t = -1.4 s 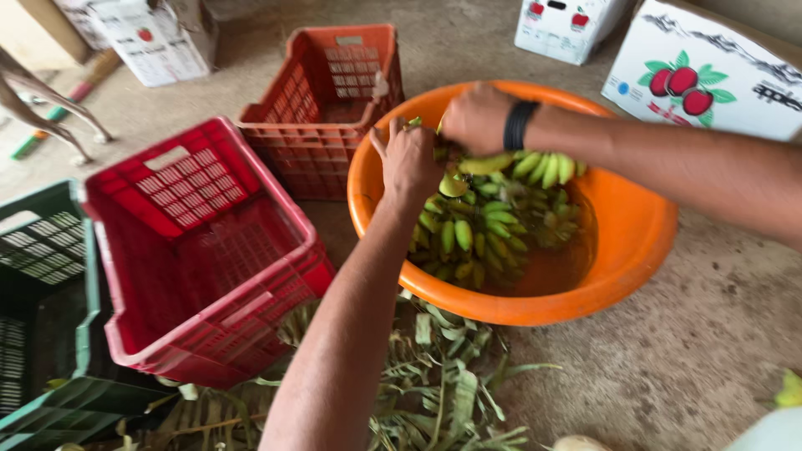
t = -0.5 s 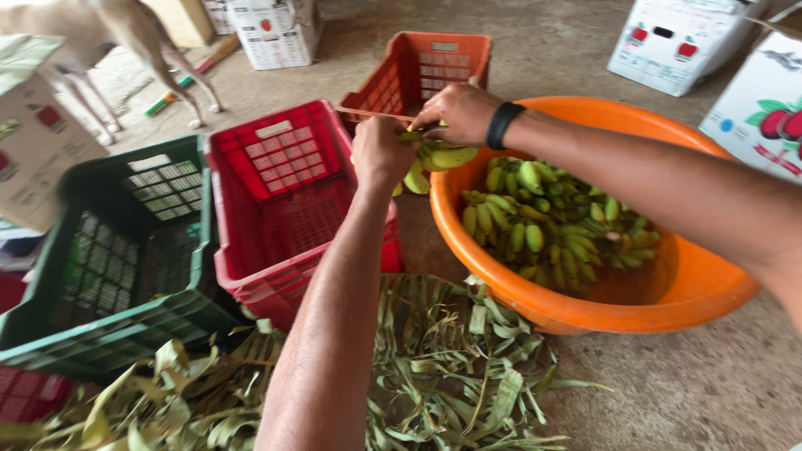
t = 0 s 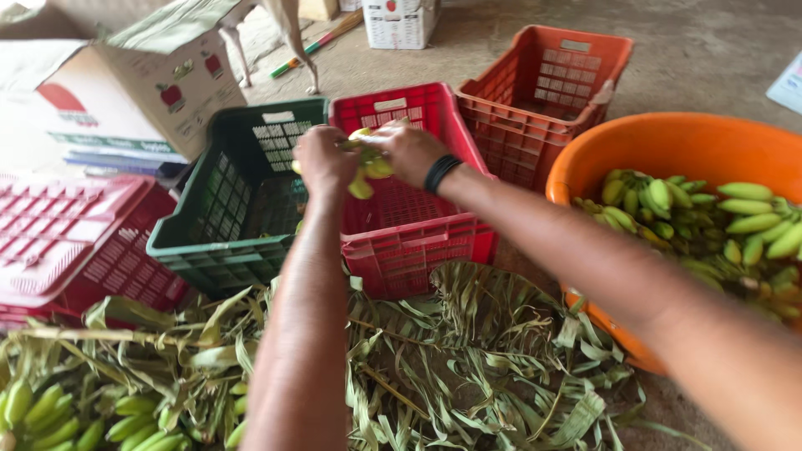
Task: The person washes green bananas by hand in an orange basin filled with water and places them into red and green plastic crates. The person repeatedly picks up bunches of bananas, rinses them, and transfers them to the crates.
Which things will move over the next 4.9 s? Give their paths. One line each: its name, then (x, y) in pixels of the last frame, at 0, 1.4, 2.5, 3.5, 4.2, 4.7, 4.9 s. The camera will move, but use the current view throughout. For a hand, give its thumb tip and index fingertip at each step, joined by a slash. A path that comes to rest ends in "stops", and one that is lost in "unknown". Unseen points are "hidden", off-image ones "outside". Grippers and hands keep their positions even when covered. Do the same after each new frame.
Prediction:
yellow-green banana bunch: (361, 163) (285, 201) stops
green banana bunch: hidden hidden (684, 324) (678, 316) (679, 194) (597, 188) (581, 167)
left hand: (356, 146)/(348, 140) (392, 159)/(396, 148) (607, 210)/(631, 198) (635, 234)/(661, 224) (670, 220)/(643, 171) (604, 192)/(587, 160) (587, 160)/(569, 142)
right hand: (373, 157)/(358, 139) (666, 197)/(664, 193) (673, 326)/(679, 316) (680, 311)/(675, 302) (663, 177)/(648, 176) (618, 234)/(627, 244) (608, 177)/(609, 183)

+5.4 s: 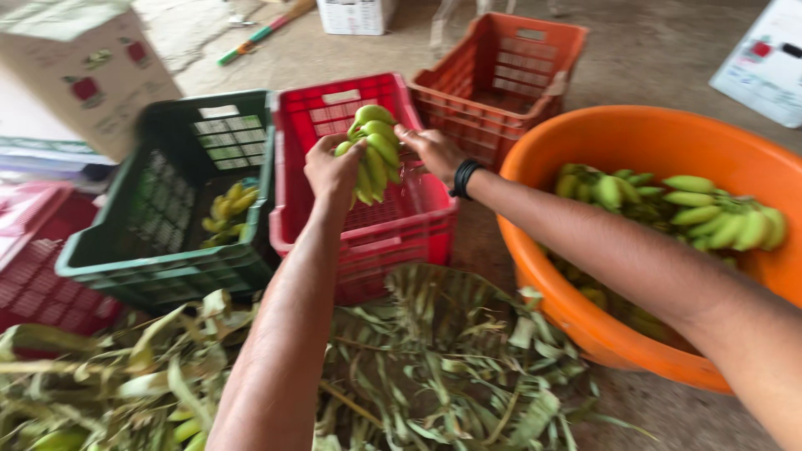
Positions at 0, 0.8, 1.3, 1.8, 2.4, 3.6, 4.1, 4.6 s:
green banana bunch: (372, 153) (235, 218) hidden hidden hidden hidden hidden hidden
green banana bunch: (573, 238) (573, 238) (573, 238) (566, 252) (642, 242) (615, 279) (626, 296) (614, 291)
left hand: (361, 141)/(346, 135) (209, 205)/(198, 201) (390, 162)/(386, 147) (593, 196)/(588, 182) (627, 206)/(630, 184) (609, 212)/(623, 196) (618, 210)/(628, 193) (600, 219)/(627, 194)
right hand: (400, 128)/(389, 146) (287, 242)/(281, 240) (520, 185)/(524, 195) (573, 230)/(592, 246) (648, 228)/(652, 223) (631, 287)/(624, 264) (632, 304)/(629, 288) (633, 302)/(620, 271)

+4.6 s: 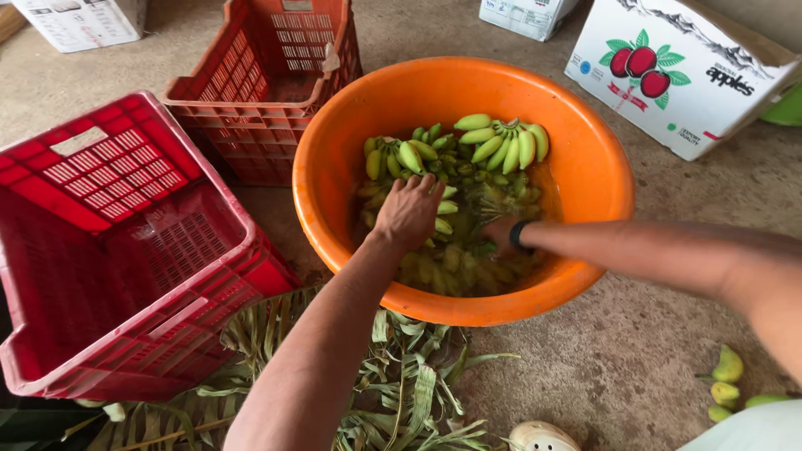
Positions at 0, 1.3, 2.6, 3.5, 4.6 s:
green banana bunch: (474, 257) (367, 157) outside hidden hidden
green banana bunch: hidden (454, 243) (454, 243) (454, 243) (421, 236)
left hand: (424, 209)/(438, 178) (348, 152)/(322, 129) outside outside (380, 212)/(394, 203)
right hand: (490, 262)/(472, 237) (369, 149)/(361, 135) (215, 251)/(231, 233) (444, 213)/(442, 204) (421, 229)/(421, 216)

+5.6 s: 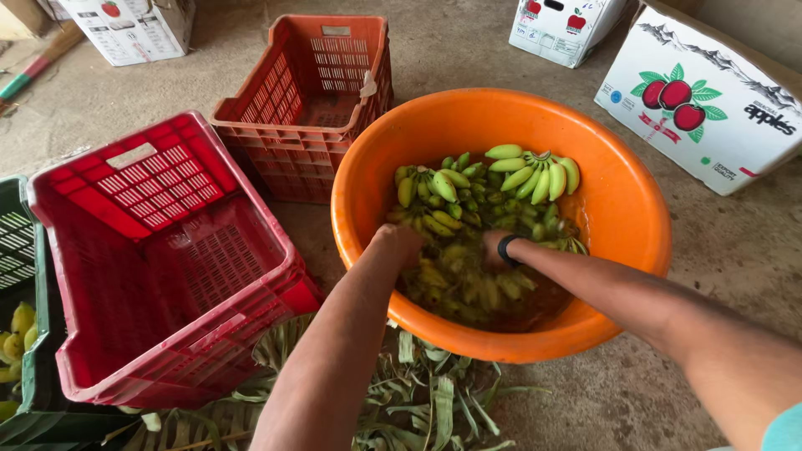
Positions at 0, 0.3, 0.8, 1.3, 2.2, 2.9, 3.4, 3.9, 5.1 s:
green banana bunch: (479, 273) (492, 243) (463, 191) (441, 185) (467, 271) (450, 199) (443, 191) (409, 181) (60, 364)
left hand: (422, 248)/(417, 246) (439, 248)/(426, 247) (439, 168)/(419, 137) (411, 180)/(408, 175) (430, 238)/(430, 209) (438, 191)/(438, 154) (423, 152)/(425, 133) (390, 166)/(395, 159) outside
right hand: (485, 265)/(495, 259) (491, 237)/(497, 223) (461, 170)/(468, 163) (457, 168)/(445, 156) (488, 254)/(486, 249) (450, 173)/(446, 157) (445, 159)/(442, 151) (445, 145)/(432, 122) (453, 325)/(438, 312)

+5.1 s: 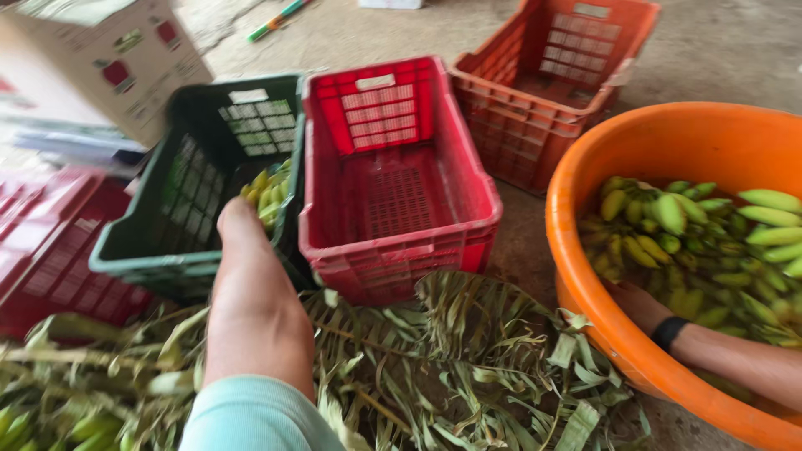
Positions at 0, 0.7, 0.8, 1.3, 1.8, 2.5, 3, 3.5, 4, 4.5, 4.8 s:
green banana bunch: (274, 207) (263, 184) stops
green banana bunch: (652, 207) (652, 207) (635, 160) (713, 193) (667, 288) (674, 255) (680, 273) (708, 267) (692, 211) (664, 167) (601, 149)
left hand: (221, 184)/(217, 190) (550, 111)/(560, 79) (581, 134)/(592, 106) (585, 158)/(592, 144) (617, 206)/(632, 202) (627, 221)/(632, 224) (615, 252)/(623, 249) (662, 233)/(657, 214) (649, 198)/(650, 161) (643, 154)/(628, 137) (579, 134)/(569, 127)
right hand: (592, 314)/(580, 296) (612, 175)/(619, 150) (607, 178)/(612, 164) (692, 198)/(676, 189) (663, 294)/(660, 283) (675, 260)/(678, 258) (681, 261)/(689, 260) (678, 253)/(694, 244) (667, 185)/(680, 170) (665, 129)/(642, 113) (690, 186)/(691, 194)

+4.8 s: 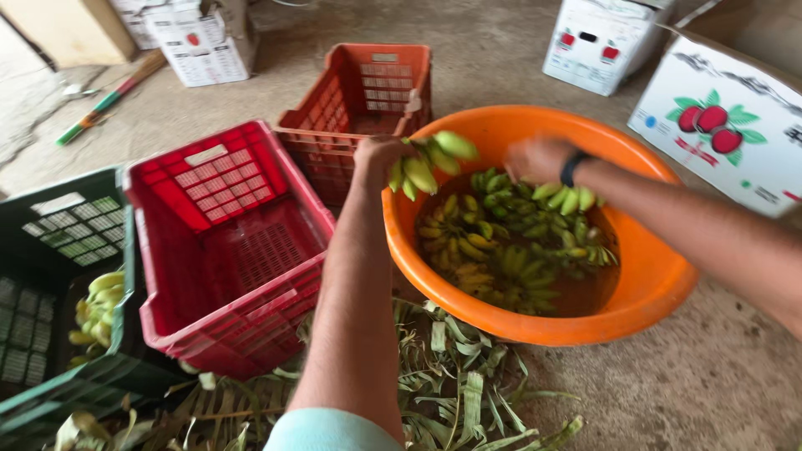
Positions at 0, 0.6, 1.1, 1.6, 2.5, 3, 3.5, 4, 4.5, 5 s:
green banana bunch: (429, 160) (165, 157) (77, 299) (29, 373) stops
yellow-green banana bunch: (469, 272) hidden hidden hidden (476, 268) (496, 259) (502, 275) (492, 235) (435, 177) (235, 228)
left hand: (415, 150)/(407, 146) (150, 169)/(128, 180) (66, 301)/(57, 322) (156, 198)/(132, 198) (478, 253)/(486, 237) (498, 250)/(497, 223) (501, 267)/(493, 248) (498, 226)/(492, 206) (439, 168)/(422, 147) (241, 208)/(210, 207)
right hand: (509, 171)/(514, 176) (453, 233)/(446, 222) (446, 238)/(449, 231) (439, 249)/(441, 240) (478, 259)/(483, 249) (499, 241)/(502, 235) (513, 259)/(509, 254) (503, 212)/(499, 207) (446, 156)/(438, 143) (226, 211)/(216, 197)

